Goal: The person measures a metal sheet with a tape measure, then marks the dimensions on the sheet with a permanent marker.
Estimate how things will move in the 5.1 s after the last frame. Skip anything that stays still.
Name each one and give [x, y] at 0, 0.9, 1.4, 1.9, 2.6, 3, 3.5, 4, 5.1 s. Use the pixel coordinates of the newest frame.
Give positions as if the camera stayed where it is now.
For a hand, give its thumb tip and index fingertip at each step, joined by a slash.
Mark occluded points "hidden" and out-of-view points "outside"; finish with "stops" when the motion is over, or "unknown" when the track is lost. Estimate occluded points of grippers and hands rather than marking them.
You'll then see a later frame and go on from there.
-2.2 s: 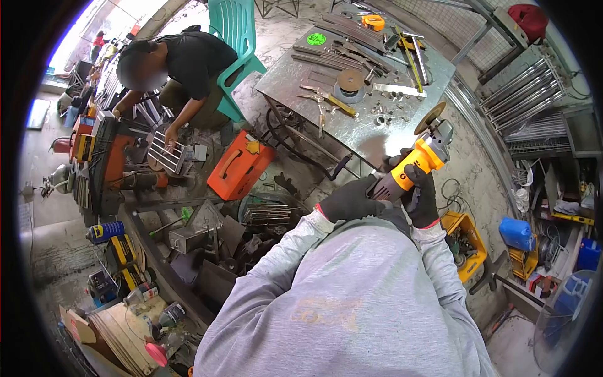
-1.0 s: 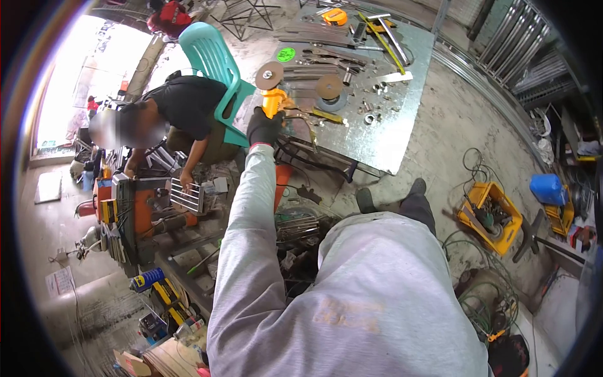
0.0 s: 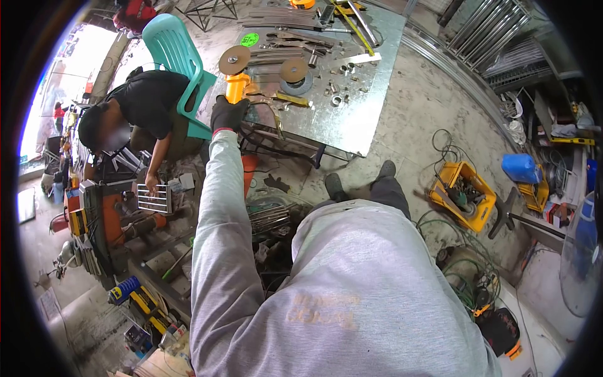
left hand: [246, 101]/[228, 102] [246, 101]/[228, 102] [247, 103]/[228, 101] [247, 102]/[229, 102] [246, 102]/[228, 102] [247, 102]/[229, 101] [247, 101]/[230, 103] [223, 109]/[209, 109] [347, 106]/[324, 100]
right hand: [417, 237]/[415, 235] [395, 229]/[393, 228] [395, 228]/[393, 227] [395, 225]/[392, 225] [398, 221]/[396, 221] [401, 218]/[399, 219] [406, 215]/[404, 216] [420, 203]/[418, 205] [406, 95]/[400, 91]

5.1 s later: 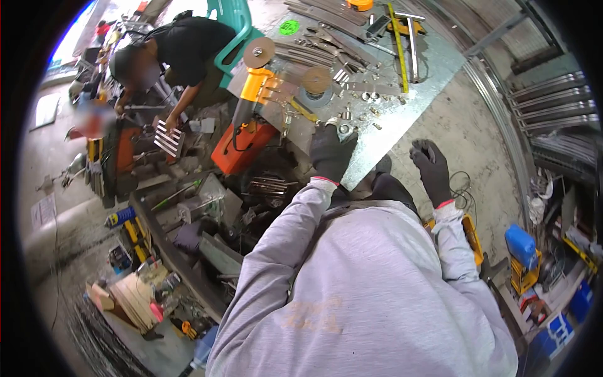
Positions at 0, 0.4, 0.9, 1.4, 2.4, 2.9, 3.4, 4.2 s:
short steel tube piece: [417, 146] [368, 122] [358, 133] [386, 116] [367, 143] [367, 141] [362, 140] [357, 140]
left hand: [354, 138]/[334, 123] [350, 144]/[341, 125] [353, 155]/[346, 132] [339, 146]/[333, 132] [346, 132]/[339, 113] [347, 126]/[338, 120] [348, 149]/[340, 135] [347, 149]/[349, 135]
right hand: [417, 151]/[415, 144] [375, 122]/[359, 123] [366, 138]/[359, 135] [389, 124]/[391, 112] [373, 147]/[370, 134] [370, 148]/[370, 135] [363, 149]/[361, 133] [359, 150]/[359, 133]

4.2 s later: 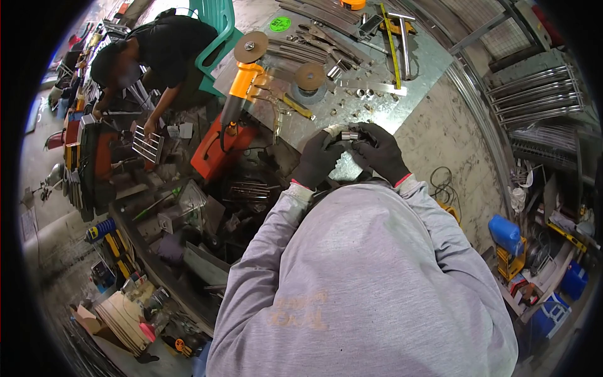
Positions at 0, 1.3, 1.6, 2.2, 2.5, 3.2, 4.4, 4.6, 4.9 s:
white permanent marker: [374, 46] [374, 46] [374, 46] [374, 46] [374, 46] [374, 46] [374, 46] [374, 46] [362, 59]
left hand: [345, 145]/[345, 131] [344, 144]/[344, 132] [345, 144]/[345, 133] [346, 144]/[345, 133] [345, 144]/[345, 133] [344, 133]/[333, 117] [343, 114]/[343, 95] [375, 67]/[372, 60] [378, 53]/[377, 52]
right hand: [356, 146]/[356, 129] [357, 145]/[357, 129] [357, 146]/[356, 129] [358, 145]/[356, 129] [357, 144]/[355, 129] [366, 140]/[362, 123] [349, 136]/[350, 120] stops

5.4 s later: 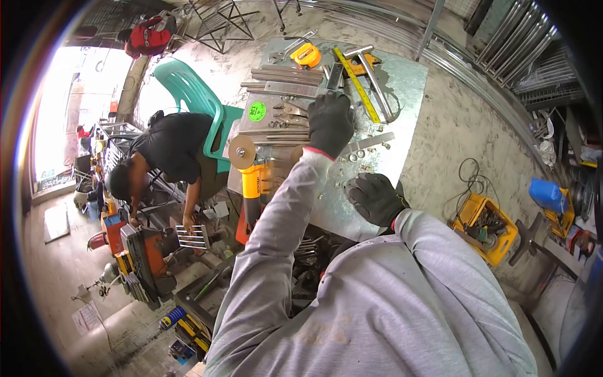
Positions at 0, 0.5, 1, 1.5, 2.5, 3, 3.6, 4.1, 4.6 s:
yellow measuring tape strip: [357, 85] [357, 85] [357, 85] [323, 106] [411, 137] [391, 162] [374, 173] [359, 170] [362, 166]
white permanent marker: [327, 166] [314, 215] [277, 151] [299, 150] [337, 211] [361, 202] [344, 205] [349, 200] [337, 209]
left hand: [350, 110]/[345, 106] [329, 212]/[333, 205] [289, 155]/[293, 160] [318, 157]/[318, 163] [352, 212]/[346, 212] [366, 207]/[358, 195] [353, 211]/[348, 215] [353, 210]/[354, 211] [339, 214]/[344, 207]
right hand: [358, 205]/[351, 190] [356, 205]/[347, 190] [355, 206]/[346, 191] [359, 206]/[353, 190] [419, 168]/[405, 159] [404, 188]/[397, 184] [387, 197]/[380, 196] [370, 192]/[366, 192] [372, 190]/[367, 190]

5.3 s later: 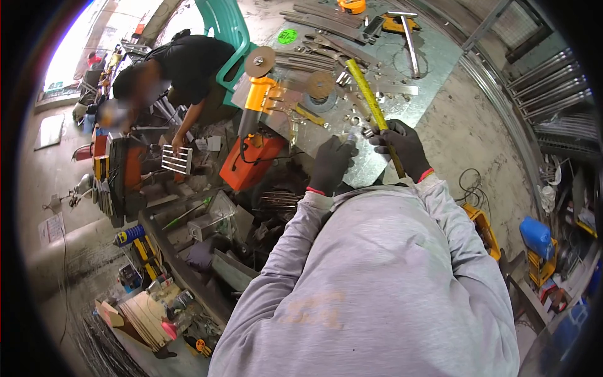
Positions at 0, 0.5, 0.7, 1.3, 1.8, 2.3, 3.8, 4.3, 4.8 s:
yellow measuring tape strip: [377, 113] [387, 113] [386, 114] [384, 114] [376, 120] [369, 124] [365, 134] stops
white permanent marker: [348, 140] [339, 154] [341, 152] [338, 145] [345, 139] [347, 140] [355, 168] [355, 170] [340, 170]
left hand: [352, 143]/[354, 147] [339, 141]/[344, 139] [345, 144]/[349, 142] [339, 135]/[342, 139] [349, 127]/[348, 136] [358, 141]/[354, 146] [363, 156]/[370, 151] [362, 159]/[371, 154] [343, 149]/[356, 147]

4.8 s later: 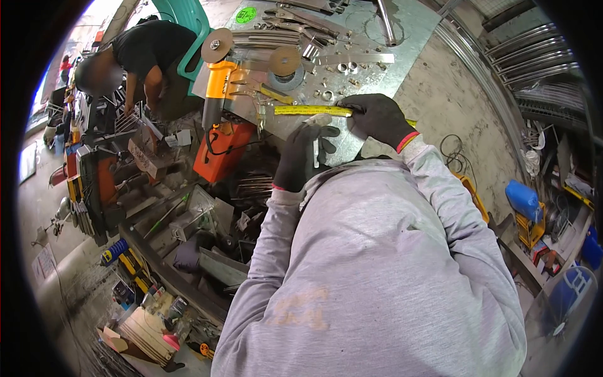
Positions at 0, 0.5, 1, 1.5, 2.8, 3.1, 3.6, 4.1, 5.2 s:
white permanent marker: [316, 151] [305, 157] [307, 117] [318, 116] [324, 121] [324, 121] [324, 120] [324, 121] [330, 122]
left hand: [317, 129]/[331, 124] [304, 139]/[302, 118] [319, 130]/[326, 125] [335, 121]/[336, 115] [337, 124]/[338, 114] [337, 124]/[337, 114] [337, 124]/[338, 114] [337, 124]/[337, 114] [342, 126]/[342, 115]

